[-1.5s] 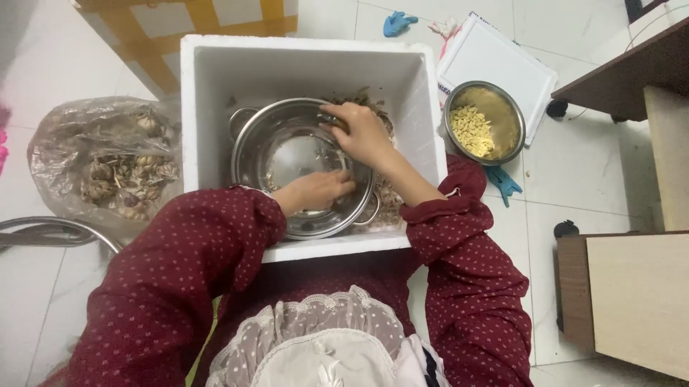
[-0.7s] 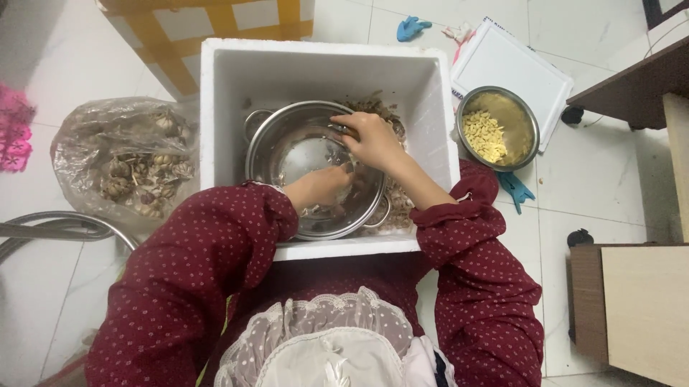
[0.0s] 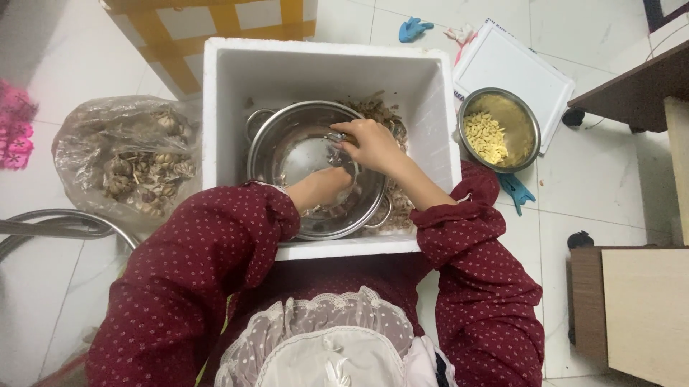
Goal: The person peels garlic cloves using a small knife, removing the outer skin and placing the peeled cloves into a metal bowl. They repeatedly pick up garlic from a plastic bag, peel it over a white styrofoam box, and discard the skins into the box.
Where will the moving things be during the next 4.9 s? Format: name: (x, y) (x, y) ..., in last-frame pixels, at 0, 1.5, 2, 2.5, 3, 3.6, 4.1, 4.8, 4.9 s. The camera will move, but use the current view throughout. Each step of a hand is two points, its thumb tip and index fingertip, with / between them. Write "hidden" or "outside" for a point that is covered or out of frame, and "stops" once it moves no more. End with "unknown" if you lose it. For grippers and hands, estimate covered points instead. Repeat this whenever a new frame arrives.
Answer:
small wooden-handled knife: (343, 137) (373, 102) (375, 108) (354, 111) (349, 117) (347, 125) (354, 114) (374, 97) (360, 107)
garlic clove: hidden (352, 104) (353, 109) (334, 97) (333, 99) (332, 101) (339, 96) (335, 87) (332, 88)
left hand: (329, 193)/(336, 192) (350, 119)/(353, 91) (348, 117)/(351, 97) (336, 107)/(339, 87) (334, 104)/(337, 92) (331, 104)/(331, 97) (338, 106)/(339, 88) (335, 99)/(335, 75) (335, 100)/(334, 76)
right hand: (345, 145)/(335, 127) (356, 89)/(356, 112) (356, 93)/(360, 117) (351, 104)/(348, 72) (348, 111)/(333, 87) (345, 108)/(333, 89) (358, 95)/(343, 76) (378, 82)/(369, 59) (357, 98)/(355, 66)

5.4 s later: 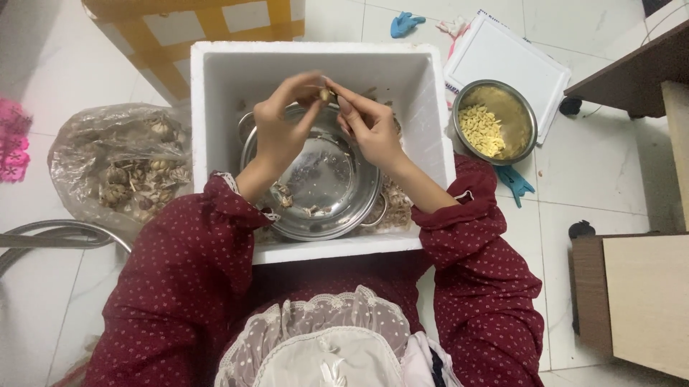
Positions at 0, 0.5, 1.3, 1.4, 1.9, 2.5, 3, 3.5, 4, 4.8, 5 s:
small wooden-handled knife: (342, 113) (340, 116) (340, 109) (334, 116) (334, 118) (339, 113) (339, 111) (341, 108) (341, 106) (358, 92) (343, 106)
left hand: (323, 99)/(322, 70) (329, 99)/(324, 104) (316, 86)/(323, 112) (313, 87)/(323, 113) (316, 87)/(327, 114) (326, 95)/(332, 114) (324, 94)/(335, 113) (320, 92)/(333, 109) (322, 91)/(332, 110) (314, 87)/(331, 109) (312, 88)/(328, 103)
right hand: (343, 100)/(328, 78) (340, 103)/(326, 84) (343, 97)/(328, 77) (336, 101)/(321, 79) (341, 101)/(325, 80) (347, 95)/(330, 79) (346, 93)/(327, 81) (349, 92)/(330, 74) (346, 95)/(328, 78) (364, 81)/(347, 62) (347, 93)/(330, 74)

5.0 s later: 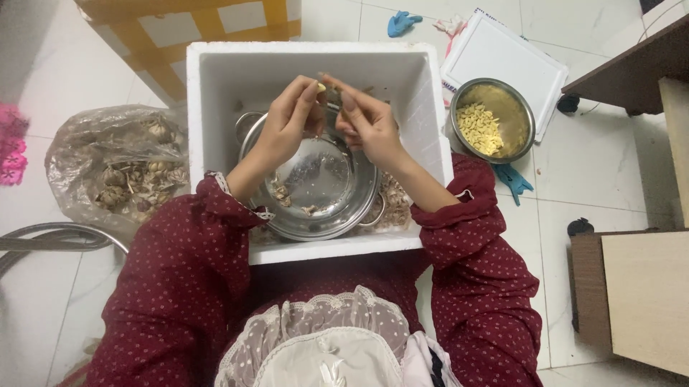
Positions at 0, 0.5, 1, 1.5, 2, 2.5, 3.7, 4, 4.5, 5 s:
small wooden-handled knife: (341, 105) (337, 105) (334, 109) (333, 107) (332, 108) (332, 109) (330, 107) (328, 114) (327, 111) (330, 108)
left hand: (309, 87)/(326, 103) (314, 88)/(331, 100) (321, 91)/(334, 94) (326, 92)/(336, 99) (324, 96)/(329, 109) (318, 93)/(329, 110) (303, 84)/(302, 73) (307, 89)/(299, 79) stops
right hand: (345, 93)/(328, 73) (344, 96)/(326, 75) (340, 100)/(323, 76) (340, 100)/(324, 80) (337, 99)/(321, 79) (338, 99)/(321, 80) (331, 105)/(321, 79) (326, 116)/(316, 88) (330, 110)/(318, 91) (337, 105)/(318, 90)

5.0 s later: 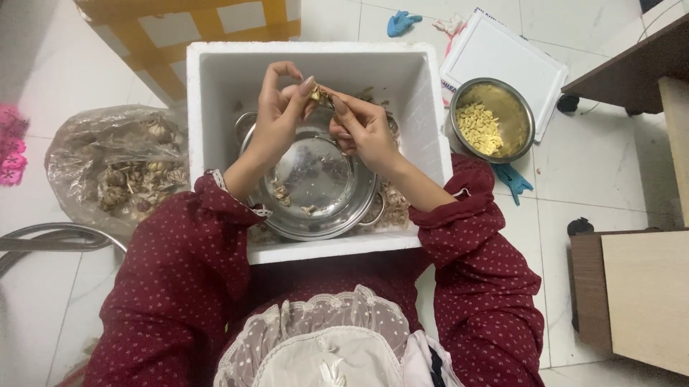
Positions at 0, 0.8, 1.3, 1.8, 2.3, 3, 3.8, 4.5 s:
small wooden-handled knife: (331, 108) (328, 112) (330, 110) (332, 110) (336, 106) (337, 97) (336, 98) (359, 109)
garlic clove: (315, 95) (314, 97) (316, 97) (319, 98) (320, 98) (311, 88) (310, 86) (332, 107)
left hand: (309, 86)/(300, 76) (310, 88)/(295, 76) (312, 89)/(296, 78) (314, 92)/(300, 74) (321, 105)/(324, 87) (314, 100)/(308, 79) (310, 98)/(307, 80) (332, 111)/(339, 112)
right hand: (337, 105)/(318, 90) (331, 111)/(316, 89) (331, 109)/(322, 90) (333, 106)/(322, 88) (340, 97)/(328, 78) (338, 104)/(332, 78) (338, 105)/(331, 78) (333, 106)/(331, 100)

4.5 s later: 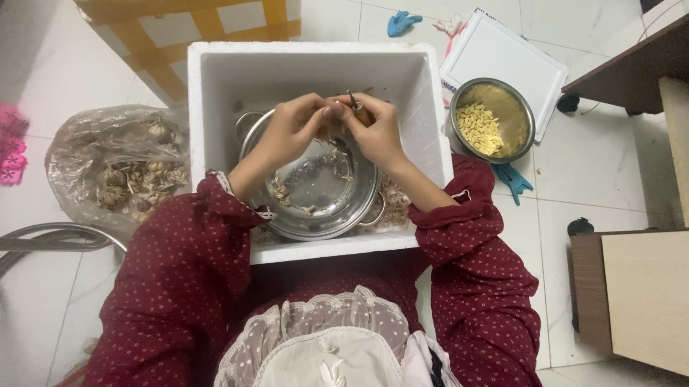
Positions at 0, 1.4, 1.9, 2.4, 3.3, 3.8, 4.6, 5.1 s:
small wooden-handled knife: (358, 109) (561, 75) (343, 109) (338, 138) (365, 115) (361, 128) (359, 123) (357, 129)
left hand: (332, 111)/(339, 112) (331, 131)/(326, 125) (313, 169)/(321, 150) (304, 220)/(302, 223) (326, 131)/(329, 96) (301, 105)/(292, 77) (326, 208)/(341, 201) (330, 170)/(337, 170)
right hand: (333, 106)/(331, 100) (540, 64)/(543, 75) (327, 106)/(325, 82) (339, 145)/(328, 129) (350, 112)/(351, 113) (349, 130)/(364, 108) (361, 129)/(358, 116) (364, 136)/(360, 120)

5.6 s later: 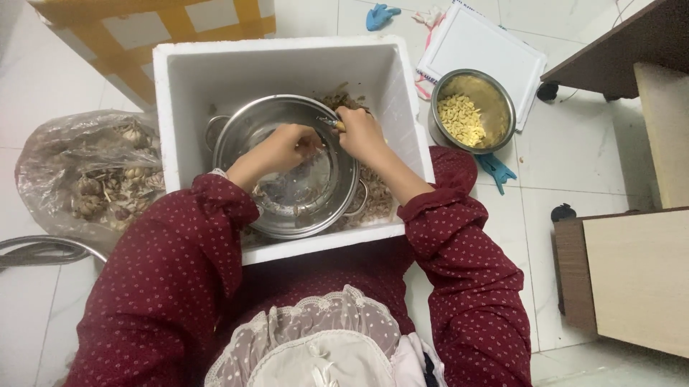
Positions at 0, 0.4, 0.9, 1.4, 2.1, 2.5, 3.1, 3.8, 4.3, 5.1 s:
garlic clove: hidden hidden hidden hidden hidden hidden hidden hidden (306, 129) (301, 104)
left hand: (306, 150)/(317, 150) (319, 182)/(329, 178) (309, 203)/(317, 202) (309, 155)/(313, 153) (301, 201)/(315, 191) (302, 213)/(309, 213) (294, 205)/(294, 188) (298, 197)/(306, 195) (308, 142)/(313, 127) (301, 113)/(303, 89)
right hand: (343, 133)/(339, 115) (343, 134)/(339, 117) (344, 136)/(339, 119) (342, 136)/(340, 123) (341, 137)/(338, 122) (342, 138)/(337, 117) (342, 137)/(338, 115) (344, 139)/(339, 115) (336, 135)/(338, 112) (310, 115)/(301, 106)

